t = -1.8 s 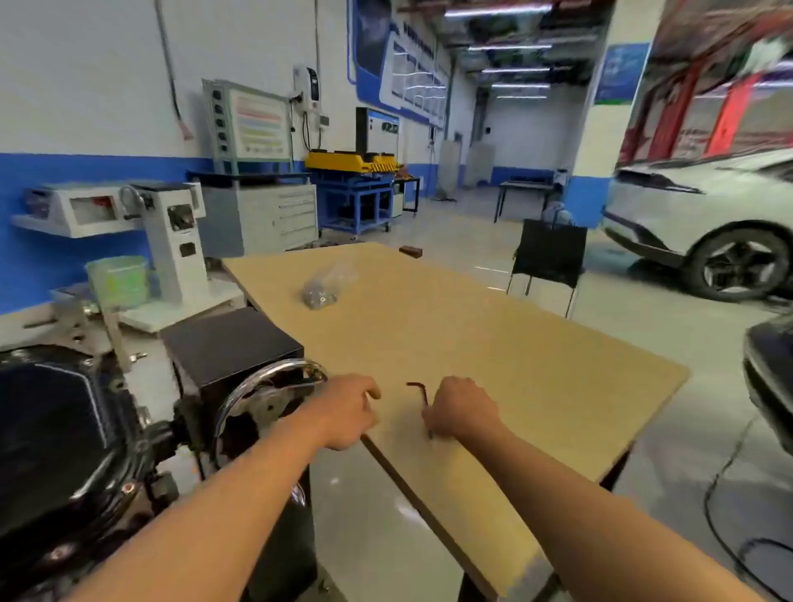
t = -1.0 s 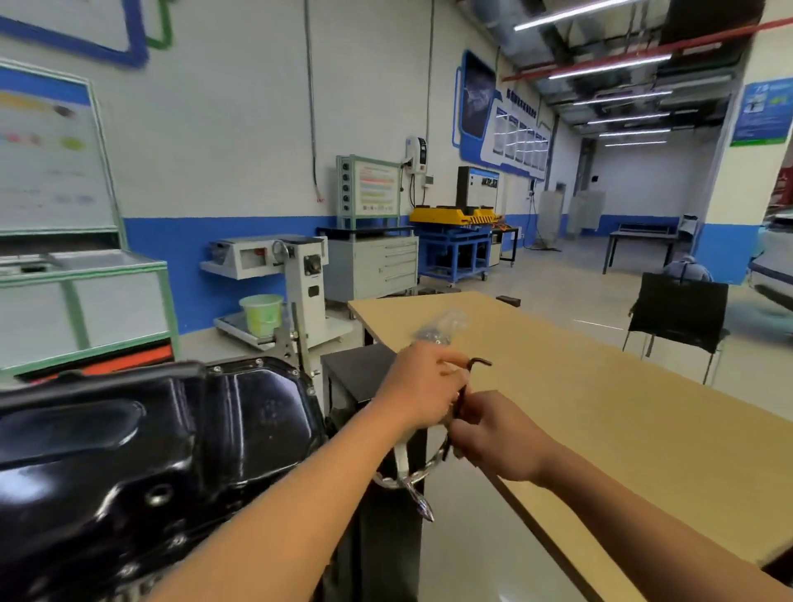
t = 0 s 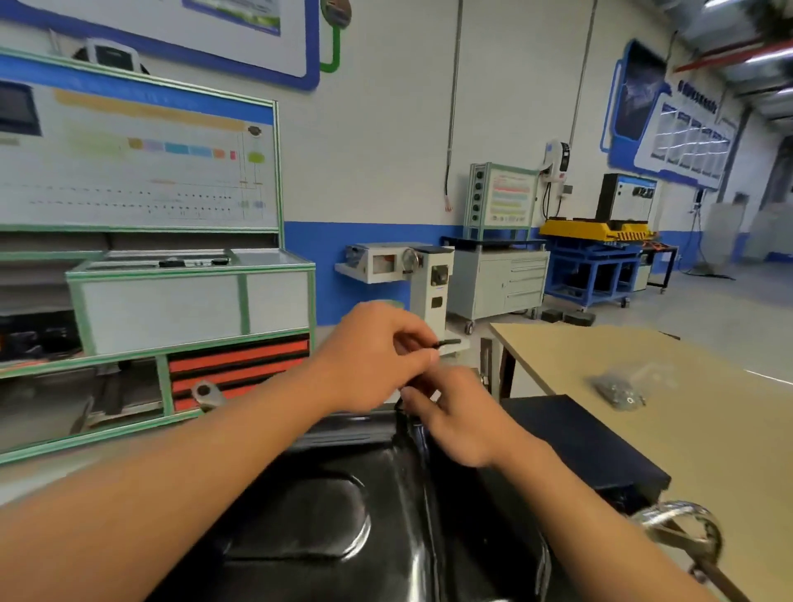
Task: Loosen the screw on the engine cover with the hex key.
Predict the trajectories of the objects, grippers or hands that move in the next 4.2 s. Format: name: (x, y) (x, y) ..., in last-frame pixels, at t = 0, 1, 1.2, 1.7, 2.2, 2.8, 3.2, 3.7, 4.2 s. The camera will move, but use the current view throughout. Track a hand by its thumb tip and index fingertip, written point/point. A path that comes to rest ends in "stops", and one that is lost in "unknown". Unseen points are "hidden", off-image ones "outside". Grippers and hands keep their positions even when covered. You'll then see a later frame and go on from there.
black L-shaped hex key: (435, 349) (421, 378) (422, 379) (417, 380) (412, 381) (399, 365) (393, 364) (384, 364) (358, 383)
left hand: (434, 354)/(440, 348) (429, 372)/(433, 369) (430, 376)/(434, 375) (432, 362)/(454, 349) (425, 371)/(434, 356) (416, 382)/(402, 362) (422, 370)/(380, 361) (414, 307)/(416, 307) (379, 375)/(384, 367)
right hand: (407, 387)/(402, 390) (413, 398)/(423, 423) (414, 397)/(423, 422) (414, 402)/(420, 422) (411, 403)/(409, 413) (393, 394)/(407, 409) (404, 389)/(415, 404) (378, 359)/(391, 376) (352, 370)/(374, 391)

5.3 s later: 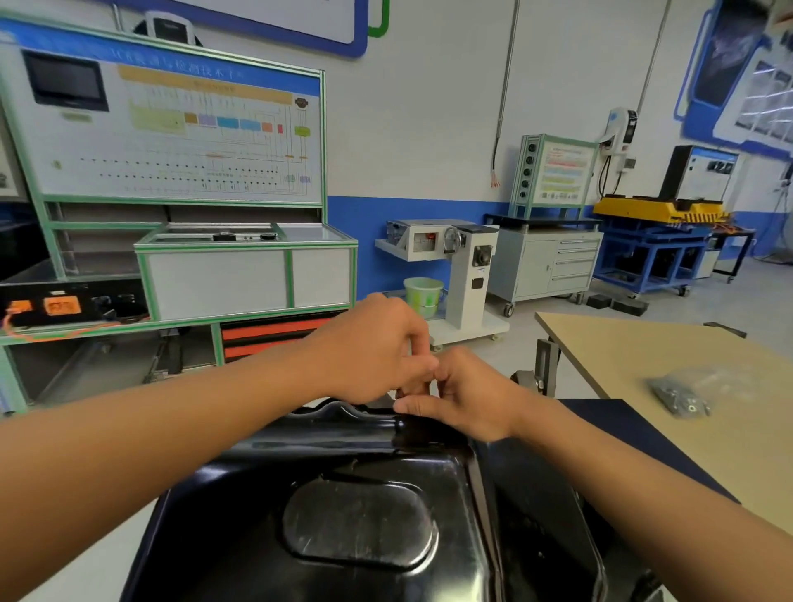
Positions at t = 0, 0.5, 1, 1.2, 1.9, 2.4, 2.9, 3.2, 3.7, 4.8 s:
black L-shaped hex key: (400, 392) (373, 371) (362, 353) (361, 385) (337, 364) (314, 378) (313, 379) (312, 380) (311, 382) (256, 371)
left hand: (441, 359)/(421, 370) (379, 371)/(391, 362) (377, 367)/(382, 364) (376, 372)/(378, 373) (363, 331)/(369, 332) (326, 371)/(333, 364) (335, 378)/(313, 378) (354, 365)/(329, 364) (295, 350)/(297, 350) (265, 367)/(277, 370)
right hand: (397, 400)/(412, 407) (366, 387)/(373, 393) (364, 388)/(370, 393) (364, 391)/(369, 395) (344, 340)/(353, 361) (318, 373)/(329, 385) (303, 384)/(314, 400) (316, 382)/(320, 390) (297, 395)/(321, 408) (252, 385)/(276, 394)

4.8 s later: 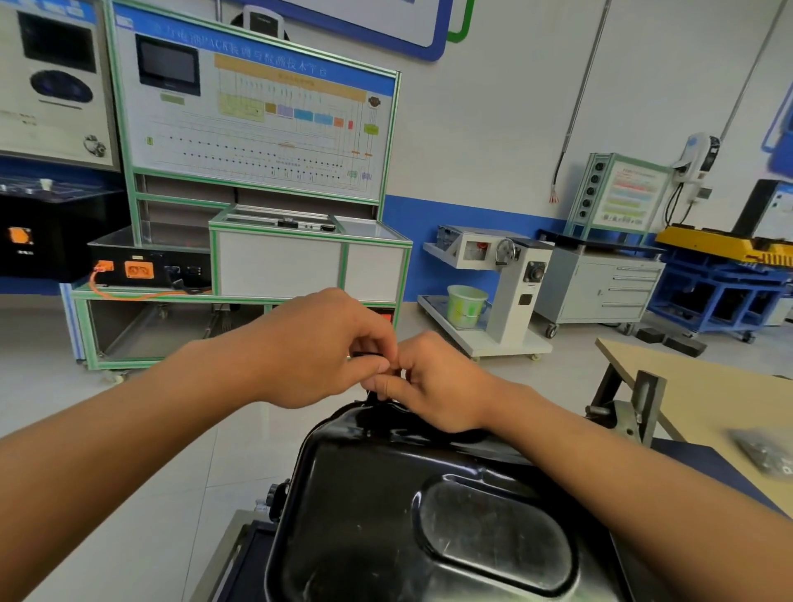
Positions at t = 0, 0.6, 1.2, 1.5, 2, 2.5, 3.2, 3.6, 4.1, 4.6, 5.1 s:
black L-shaped hex key: (374, 361) (371, 368) (368, 375) (367, 379) (391, 383) hidden hidden hidden hidden hidden hidden
left hand: (391, 359)/(400, 364) (367, 410)/(376, 392) (379, 388)/(387, 362) (367, 376)/(389, 359) (393, 383)/(355, 378) (402, 363)/(361, 376) (376, 359)/(379, 442) outside outside outside outside
right hand: (366, 374)/(382, 386) (362, 380)/(373, 390) (368, 375)/(384, 395) (369, 379)/(385, 394) (364, 389)/(389, 391) (359, 393)/(380, 397) (362, 360)/(359, 390) outside outside outside outside

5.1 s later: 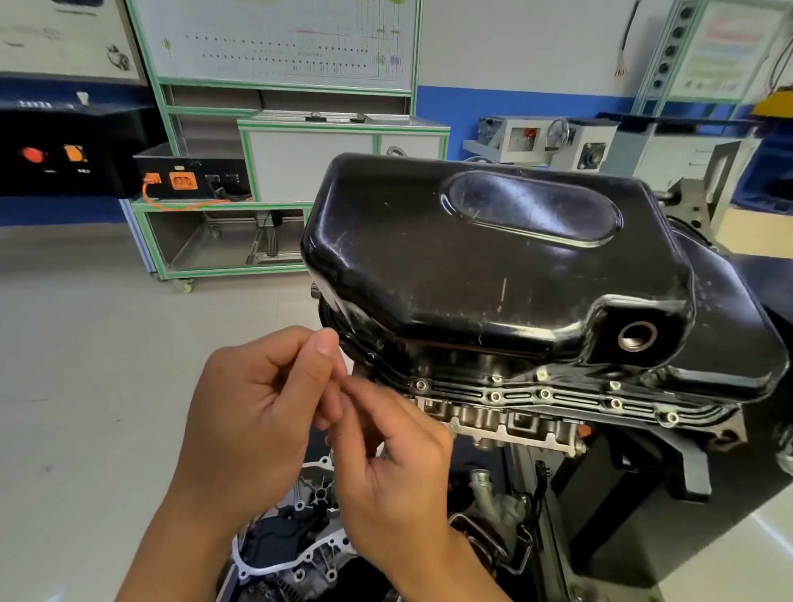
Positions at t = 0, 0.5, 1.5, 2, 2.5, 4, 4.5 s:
black L-shaped hex key: hidden hidden (335, 343) (343, 360) (360, 354) (404, 393) (394, 387)
left hand: (329, 329)/(352, 378) (320, 319)/(344, 368) (318, 311)/(322, 405) (361, 399)/(387, 340) (382, 374)/(358, 358) (392, 410)/(437, 382) (399, 407)/(434, 365)
right hand: (342, 396)/(332, 379) (352, 370)/(356, 345) (338, 338)/(325, 340) (341, 348)/(340, 340) (343, 349)/(340, 347) (413, 379)/(409, 407) (413, 383)/(406, 407)

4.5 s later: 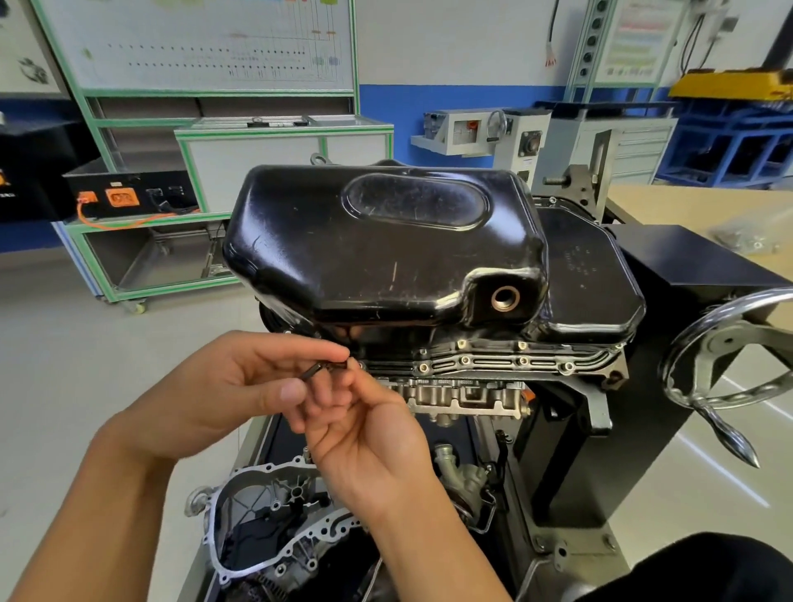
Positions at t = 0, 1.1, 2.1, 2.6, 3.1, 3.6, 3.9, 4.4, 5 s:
black L-shaped hex key: (320, 366) (343, 388) (394, 397) (389, 376) (391, 373) (412, 381) (424, 386) (419, 388) (438, 391)
left hand: (314, 379)/(352, 343) (373, 407)/(369, 393) (397, 402)/(431, 385) (401, 375)/(428, 361) (428, 358)/(408, 398) (429, 326)/(428, 427) (446, 408)/(476, 377) (420, 348)/(445, 374) (475, 407)/(485, 379)
right hand: (345, 363)/(334, 382) (333, 368)/(300, 371) (408, 372)/(397, 398) (417, 360)/(414, 390) (413, 363)/(408, 372) (408, 368)/(397, 377) (410, 360)/(385, 349) (413, 361)/(407, 372) (462, 359)/(451, 375)

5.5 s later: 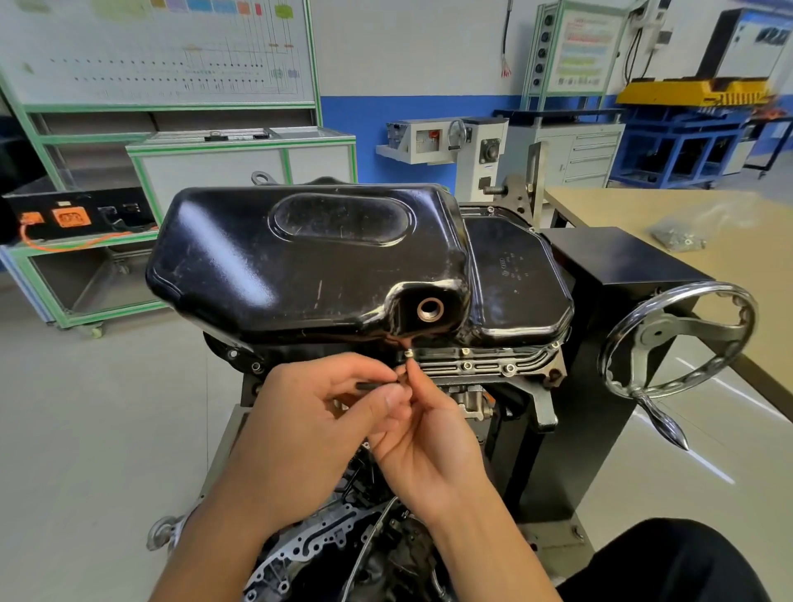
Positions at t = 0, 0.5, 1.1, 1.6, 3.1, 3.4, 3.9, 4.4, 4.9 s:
black L-shaped hex key: (375, 385) (391, 381) (410, 377) (401, 367) (447, 358) (489, 366) (508, 387) (511, 380) (494, 387)
left hand: (401, 391)/(412, 381) (401, 354)/(392, 393) (448, 370)/(435, 413) (437, 371)/(435, 357) (469, 359)/(482, 354) (511, 372)/(535, 371) (517, 410)/(540, 374) (546, 388)/(508, 385) (490, 376)/(524, 364)
right hand: (400, 361)/(384, 371) (399, 354)/(396, 371) (397, 369)/(385, 396) (401, 361)/(358, 366) (460, 354)/(477, 382) (451, 368)/(460, 381) (473, 375)/(473, 385) (469, 371)/(467, 373) (468, 355)/(503, 391)

